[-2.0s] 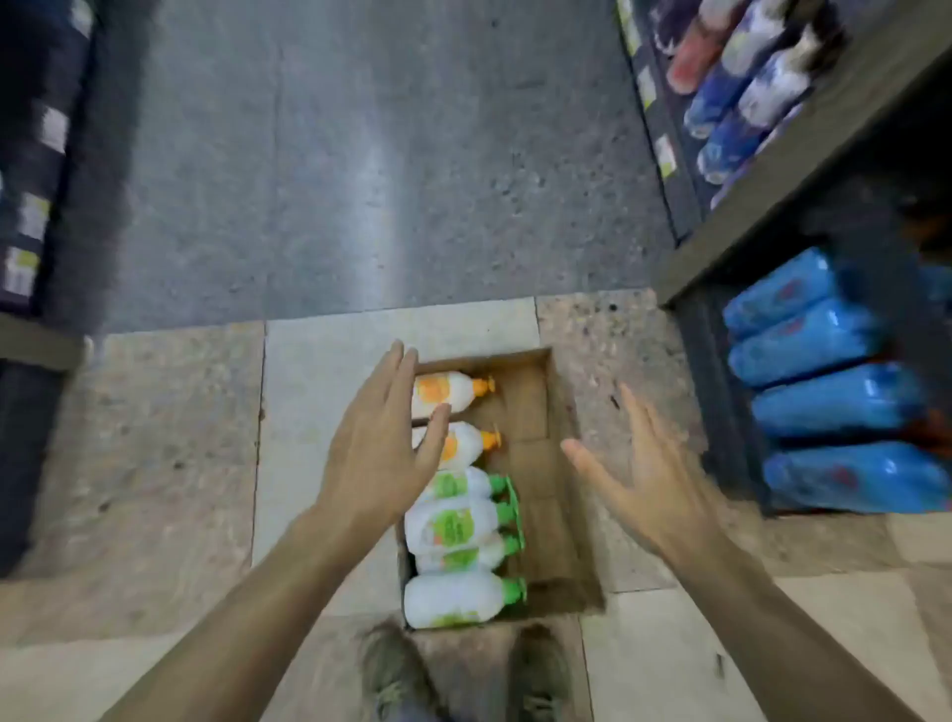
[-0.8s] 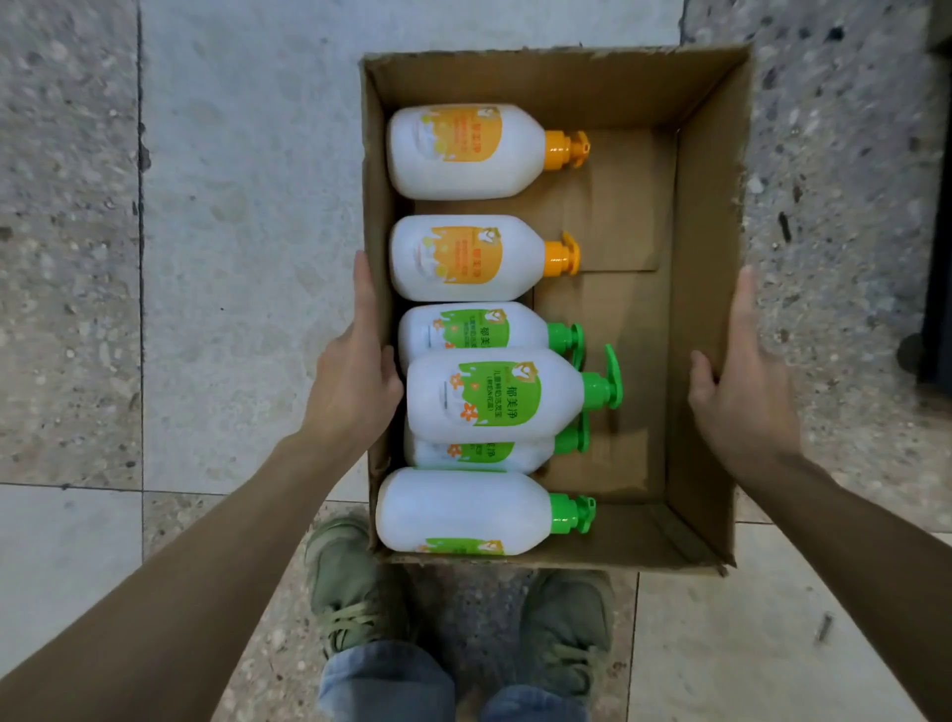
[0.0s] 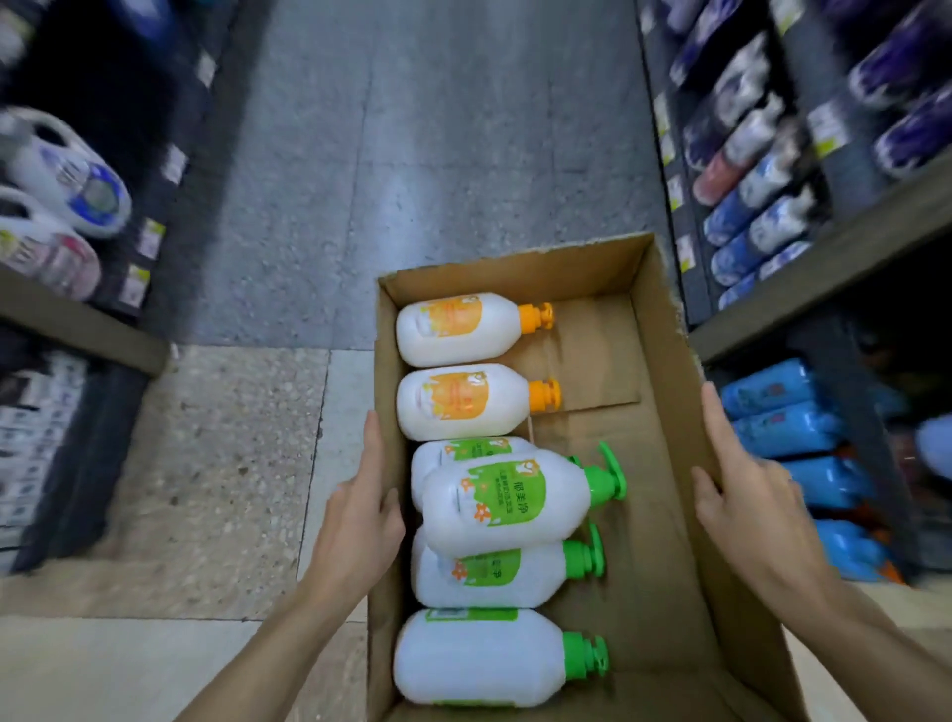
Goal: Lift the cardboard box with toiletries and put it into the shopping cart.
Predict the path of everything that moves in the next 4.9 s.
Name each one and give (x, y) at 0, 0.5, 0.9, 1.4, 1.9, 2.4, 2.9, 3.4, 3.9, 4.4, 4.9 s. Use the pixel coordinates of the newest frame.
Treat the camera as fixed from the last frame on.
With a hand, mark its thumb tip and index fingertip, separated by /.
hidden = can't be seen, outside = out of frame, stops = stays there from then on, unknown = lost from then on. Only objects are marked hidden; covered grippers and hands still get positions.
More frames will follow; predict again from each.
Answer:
open cardboard box: (562, 499) outside outside outside outside outside outside outside outside outside outside
white bottle with orange pump: (466, 327) outside outside outside outside outside outside outside outside outside outside
white bottle with orange pump: (470, 400) outside outside outside outside outside outside outside outside outside outside
white bottle with green pump: (513, 502) outside hidden outside outside outside outside outside outside outside outside
white bottle with green pump: (473, 456) hidden hidden hidden hidden hidden hidden hidden hidden hidden outside
white bottle with green pump: (495, 570) hidden hidden outside outside outside outside outside outside outside outside
white bottle with green pump: (489, 657) hidden hidden outside outside outside outside outside outside outside outside
left hand: (392, 494)/(367, 406) outside outside outside outside outside outside outside outside outside outside
right hand: (693, 476)/(719, 376) outside outside outside outside outside outside outside outside outside outside

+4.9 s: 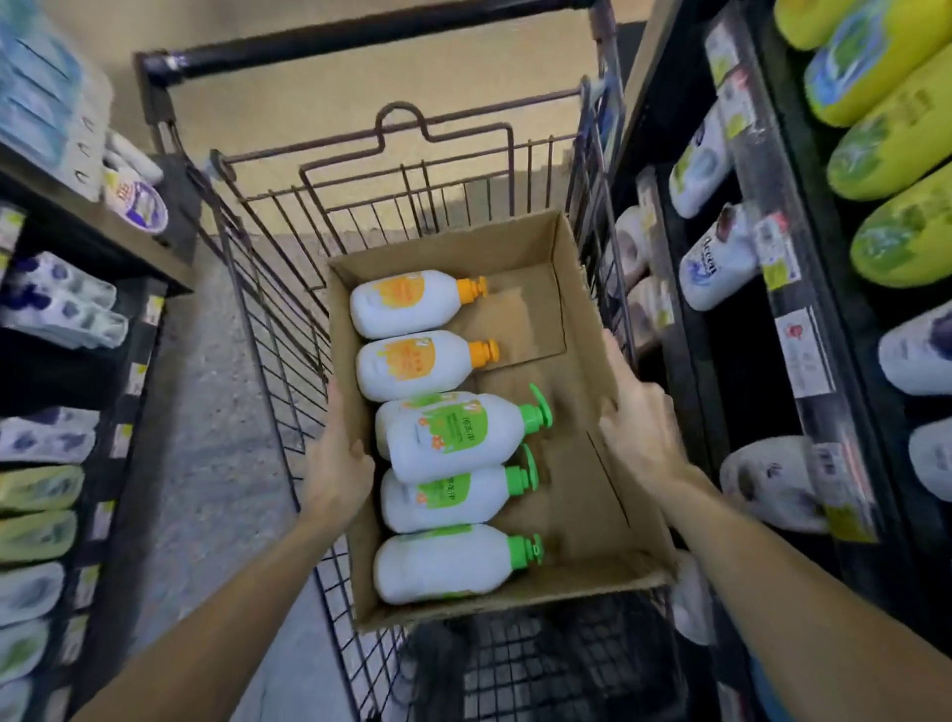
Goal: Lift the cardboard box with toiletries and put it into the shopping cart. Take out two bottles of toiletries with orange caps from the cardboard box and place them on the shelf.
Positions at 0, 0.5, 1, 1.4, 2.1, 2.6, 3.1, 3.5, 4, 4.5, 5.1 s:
open cardboard box: (491, 421) (471, 440) (485, 479) (482, 490) (490, 496) stops
white bottle with orange pump: (411, 302) (402, 337) (416, 391) (419, 407) (430, 393) (415, 399) (423, 403) (426, 415) (409, 418) (399, 412) hidden
white bottle with orange pump: (419, 363) (413, 390) (428, 438) (430, 450) (424, 443) (425, 445) (424, 444) (428, 451) (426, 456) (425, 456) hidden
white bottle with green pump: (461, 435) (454, 454) (475, 494) (496, 495) (511, 495) stops
white bottle with green pump: (424, 409) (415, 434) (434, 479) (439, 495) (428, 510) (428, 510) (428, 510) (428, 510) (428, 510) (428, 510) hidden
white bottle with green pump: (449, 496) (441, 506) (463, 544) (464, 548) (466, 561) (466, 561) (466, 561) (466, 561) (466, 561) (466, 561) hidden
white bottle with green pump: (449, 563) (441, 561) (469, 592) (470, 597) (478, 600) (478, 600) (478, 600) (478, 600) (478, 600) (478, 600) hidden
left hand: (352, 454)/(332, 373) (357, 471)/(335, 404) (387, 515)/(368, 461) (399, 516)/(376, 473) (419, 398)/(417, 388) (433, 413)/(434, 374) (431, 429)/(444, 381) (431, 438)/(444, 394) (404, 438)/(428, 403) (409, 434)/(425, 384) unknown
right hand: (612, 404)/(612, 321) (571, 428)/(574, 357) (569, 462)/(567, 401) (564, 471)/(559, 416) (444, 418)/(456, 433) (429, 421)/(466, 449) (426, 427)/(462, 449) (429, 429)/(464, 455) (416, 446)/(461, 453) (406, 449)/(459, 444) unknown

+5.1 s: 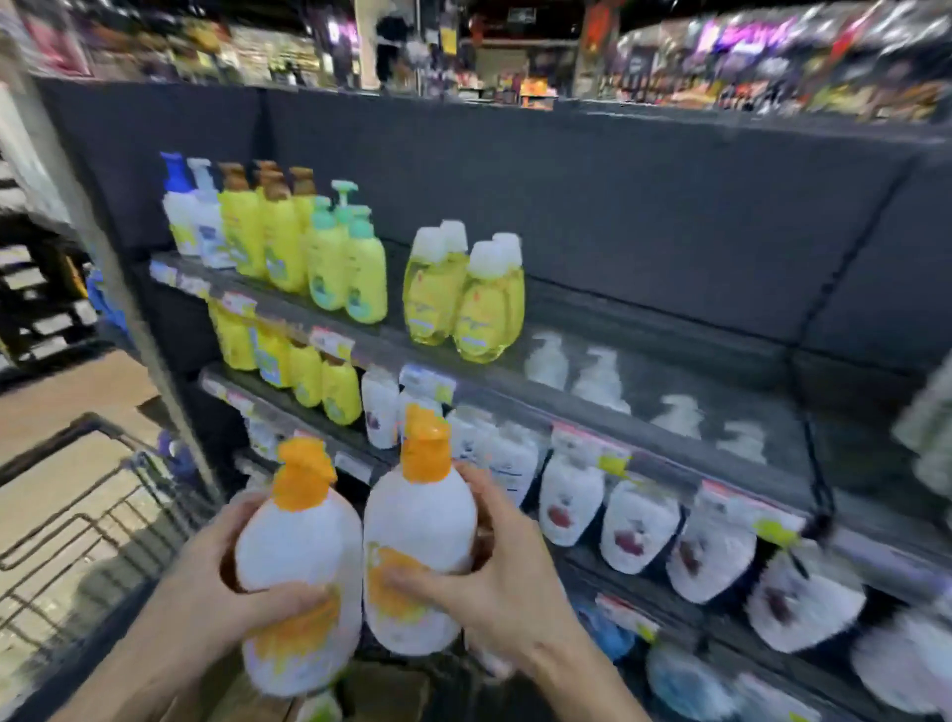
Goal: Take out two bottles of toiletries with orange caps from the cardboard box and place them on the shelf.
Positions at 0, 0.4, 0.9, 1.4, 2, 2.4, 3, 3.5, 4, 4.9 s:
white bottle with orange pump: (299, 581) (663, 464) (635, 349) (613, 303) (603, 307) (618, 316) (634, 316) (636, 325) (624, 330) (631, 336)
white bottle with orange pump: (419, 546) (769, 458) (726, 362) (654, 291) (636, 317) stops
left hand: (304, 633)/(307, 503) (726, 510)/(676, 376) (673, 361)/(657, 293) (632, 313)/(628, 249) (622, 317)/(615, 261) (633, 328)/(637, 271) (644, 326)/(653, 273) (647, 336)/(663, 291) (624, 342)/(634, 292) (380, 548)/(335, 500)
right hand: (388, 575)/(429, 468) (781, 493)/(823, 376) (725, 372)/(767, 298) (645, 292)/(682, 243) (631, 316)/(650, 277) (622, 337)/(667, 288) (652, 440)/(674, 447) (652, 444)/(673, 449) (646, 454)/(671, 445) (417, 527)/(439, 482)

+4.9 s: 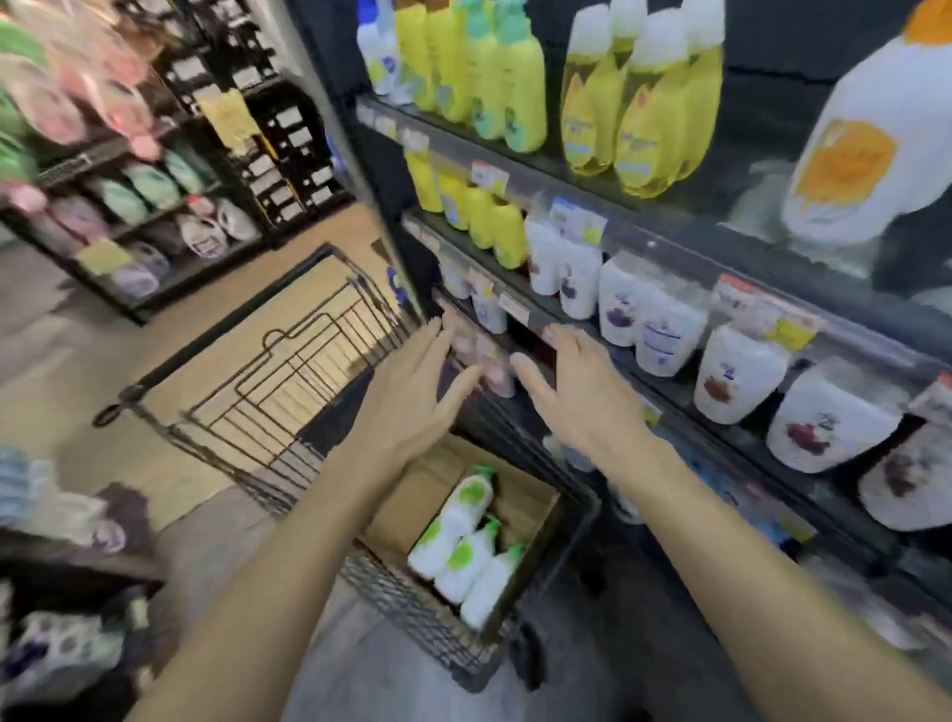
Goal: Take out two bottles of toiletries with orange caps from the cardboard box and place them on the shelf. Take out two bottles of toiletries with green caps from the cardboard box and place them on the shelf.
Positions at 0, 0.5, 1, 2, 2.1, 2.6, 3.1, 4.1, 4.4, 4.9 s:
white bottle with green pump: (469, 500) (469, 500) (469, 500) (465, 506) (461, 503) (458, 503) (451, 422) outside outside outside
white bottle with green pump: (436, 545) (436, 545) (436, 545) (430, 551) (428, 552) (418, 533) (403, 412) outside outside outside
left hand: (479, 366)/(454, 321) (402, 404)/(398, 383) (438, 483)/(436, 465) (445, 544)/(440, 542) (444, 553)/(432, 534) (432, 534)/(430, 527) (417, 430)/(420, 387) outside outside outside
right hand: (519, 356)/(556, 323) (429, 422)/(464, 415) (466, 474)/(497, 493) (452, 481)/(483, 499) (446, 481)/(481, 498) (451, 481)/(479, 496) (435, 412)/(480, 401) unknown

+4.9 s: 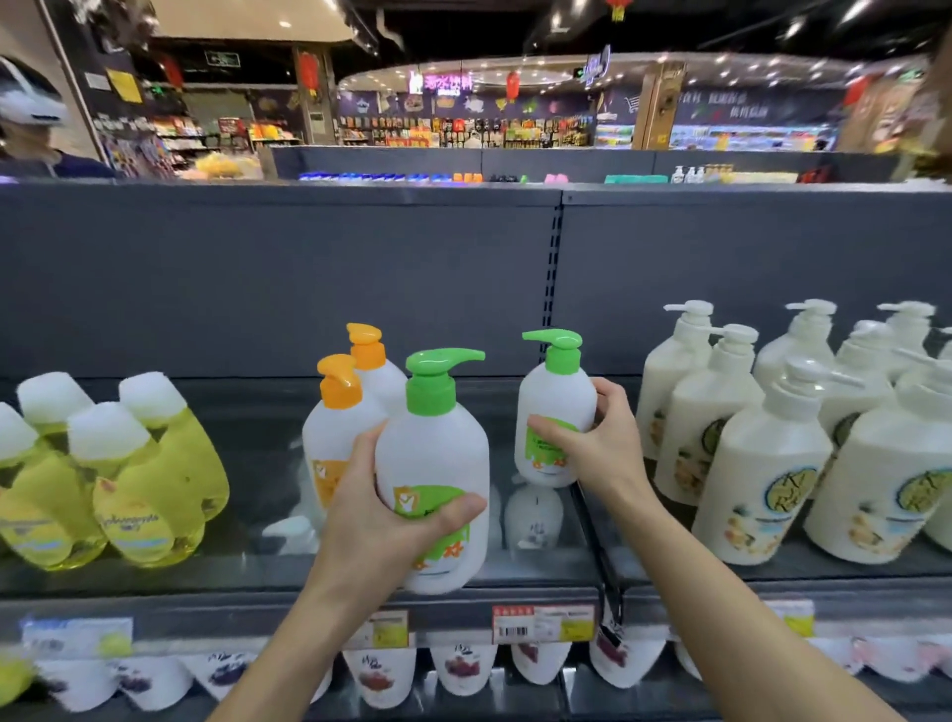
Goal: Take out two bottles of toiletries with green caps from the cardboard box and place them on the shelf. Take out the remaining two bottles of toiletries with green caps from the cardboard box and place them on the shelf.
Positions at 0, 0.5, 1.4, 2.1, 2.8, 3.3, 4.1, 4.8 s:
white bottle with green pump: (431, 485) (452, 450) (474, 418) (470, 425) (469, 418) (468, 416) (467, 390) (467, 390)
left hand: (483, 509)/(425, 430) (495, 476)/(441, 400) (512, 427)/(455, 360) (497, 429)/(450, 380) (494, 435)/(447, 374) (488, 435)/(444, 363) outside/(179, 714) outside
right hand: (530, 426)/(576, 383) (529, 424)/(566, 382) (595, 567)/(611, 528) (590, 579)/(623, 552) (589, 576)/(621, 548) (587, 580)/(620, 555) outside/(294, 649) outside

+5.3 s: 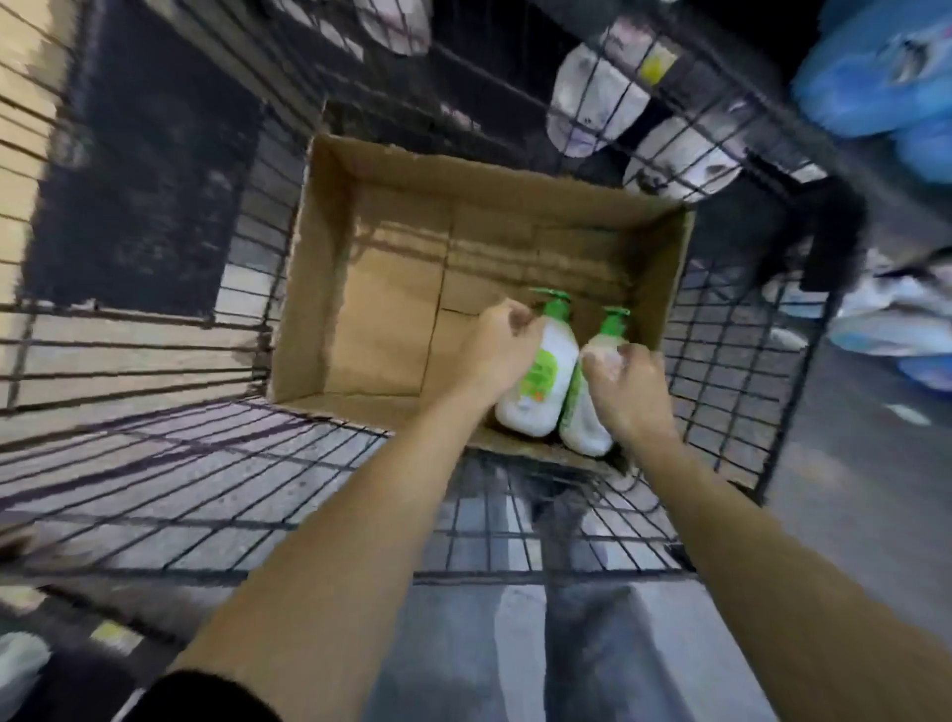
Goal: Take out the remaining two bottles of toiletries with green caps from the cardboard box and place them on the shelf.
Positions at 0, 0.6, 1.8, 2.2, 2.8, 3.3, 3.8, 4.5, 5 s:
white bottle with green pump: (538, 372) (525, 372) (621, 295) hidden hidden hidden hidden hidden hidden
white bottle with green pump: (593, 393) (585, 389) (795, 304) hidden hidden hidden hidden hidden hidden
left hand: (541, 326)/(533, 326) (537, 379)/(508, 367) (690, 313)/(609, 250) unknown
right hand: (589, 353)/(620, 354) (580, 359)/(603, 351) (793, 273)/(842, 265) unknown

